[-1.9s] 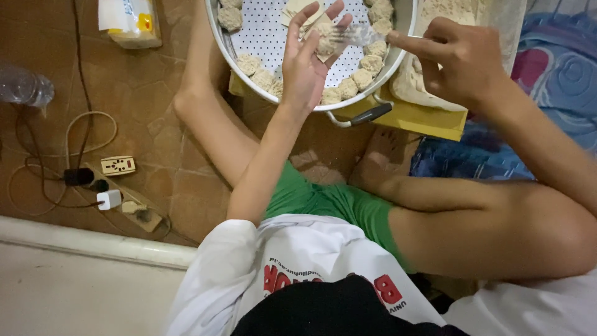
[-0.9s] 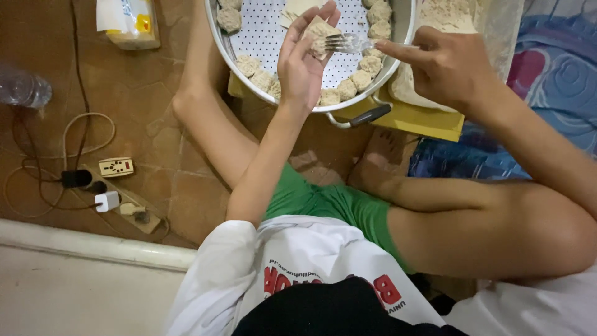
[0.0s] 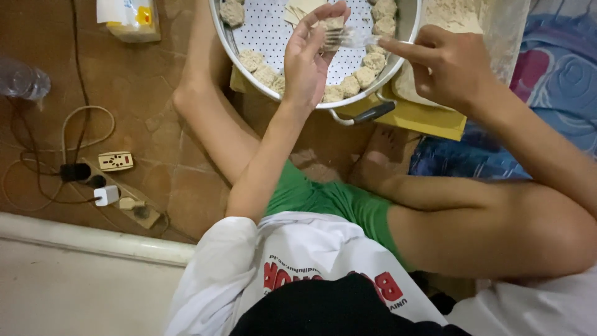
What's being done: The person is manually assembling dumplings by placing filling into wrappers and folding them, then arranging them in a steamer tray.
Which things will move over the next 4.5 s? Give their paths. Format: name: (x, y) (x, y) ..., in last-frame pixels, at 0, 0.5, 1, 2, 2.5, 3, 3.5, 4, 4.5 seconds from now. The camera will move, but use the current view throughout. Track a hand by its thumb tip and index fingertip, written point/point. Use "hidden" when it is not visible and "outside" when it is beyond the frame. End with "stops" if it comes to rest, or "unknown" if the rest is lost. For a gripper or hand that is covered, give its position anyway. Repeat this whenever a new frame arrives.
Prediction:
metal fork: (372, 39) (378, 38) (380, 31) (378, 36) (382, 31) (498, 16) (474, 55) (468, 53) (468, 53)
left hand: (323, 27)/(330, 8) (327, 33)/(321, 13) (321, 23)/(329, 3) (318, 22)/(330, 5) (327, 28)/(320, 18) (333, 27)/(334, 11) stops
right hand: (417, 53)/(379, 47) (428, 49)/(390, 40) (430, 44)/(394, 36) (430, 48)/(388, 37) (430, 40)/(391, 34) (525, 45)/(501, 34) (488, 59)/(487, 53) (482, 56)/(475, 52) (484, 56)/(473, 54)

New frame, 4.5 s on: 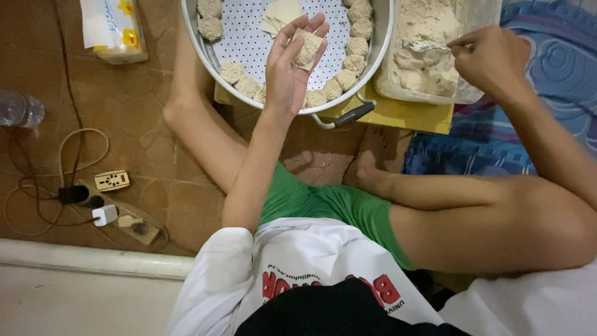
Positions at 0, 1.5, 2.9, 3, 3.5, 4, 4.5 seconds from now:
metal fork: (446, 47) (357, 42) (347, 43) (351, 42) (351, 42) (356, 37) (358, 32)
dumpling wrapper with filling: (305, 49) (311, 46) (305, 37) (304, 40) (302, 39) (306, 42) (300, 41)
left hand: (304, 37)/(306, 19) (308, 39)/(308, 9) (296, 36)/(305, 18) (294, 36)/(303, 17) (293, 34)/(302, 15) (298, 36)/(306, 14) (295, 31)/(288, 12)
right hand: (462, 48)/(451, 47) (403, 42)/(370, 45) (401, 41)/(354, 49) (406, 38)/(358, 45) (400, 40)/(360, 46) (411, 35)/(368, 40) (413, 29)/(366, 37)

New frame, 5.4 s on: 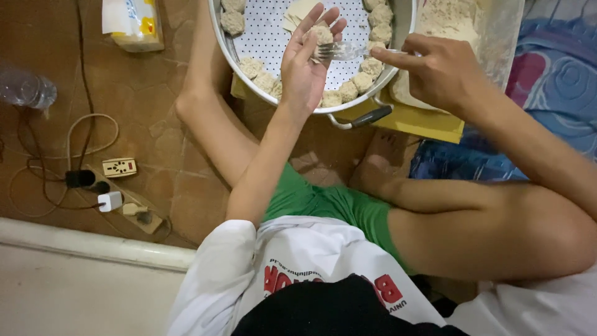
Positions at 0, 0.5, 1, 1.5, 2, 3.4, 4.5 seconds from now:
metal fork: (366, 51) (367, 52) (423, 49) (471, 45) (466, 45) (371, 51) (374, 48)
dumpling wrapper with filling: (320, 41) (322, 41) (328, 50) (332, 52) (334, 54) (334, 58) (326, 48)
left hand: (315, 31)/(321, 8) (314, 30)/(322, 7) (335, 43)/(335, 13) (339, 45)/(341, 18) (341, 50)/(343, 20) (319, 30)/(346, 18) (325, 33)/(327, 4)
right hand: (418, 56)/(371, 56) (422, 54)/(376, 57) (489, 29)/(468, 30) (492, 55)/(485, 51) (478, 55)/(475, 51) (405, 64)/(386, 55) (418, 59)/(391, 52)

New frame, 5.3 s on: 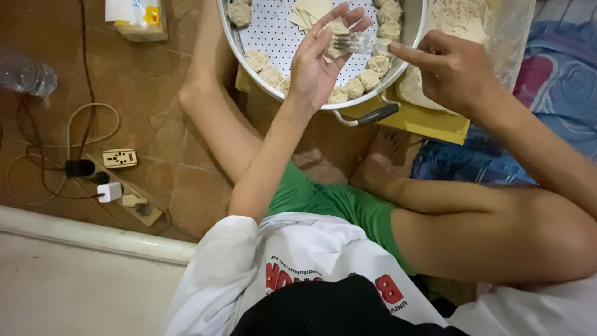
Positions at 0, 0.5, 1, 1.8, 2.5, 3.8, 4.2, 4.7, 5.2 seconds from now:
metal fork: (379, 44) (441, 47) (496, 49) (481, 43) hidden hidden (373, 44) (372, 54) (381, 42)
left hand: (331, 26)/(347, 5) (345, 33)/(347, 15) (352, 35)/(353, 17) (351, 34)/(358, 20) (350, 35)/(356, 17) (332, 25)/(356, 19) (322, 22)/(357, 17) (336, 29)/(348, 10) (334, 30)/(346, 8)

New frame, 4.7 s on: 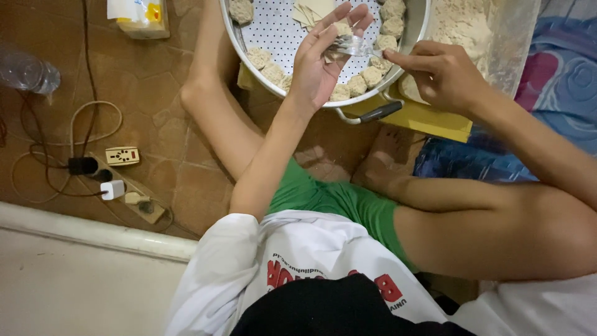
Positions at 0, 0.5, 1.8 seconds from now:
metal fork: (375, 51) (384, 39) (386, 46)
right hand: (417, 66)/(385, 56) (427, 61)/(397, 47) (442, 51)/(406, 48)

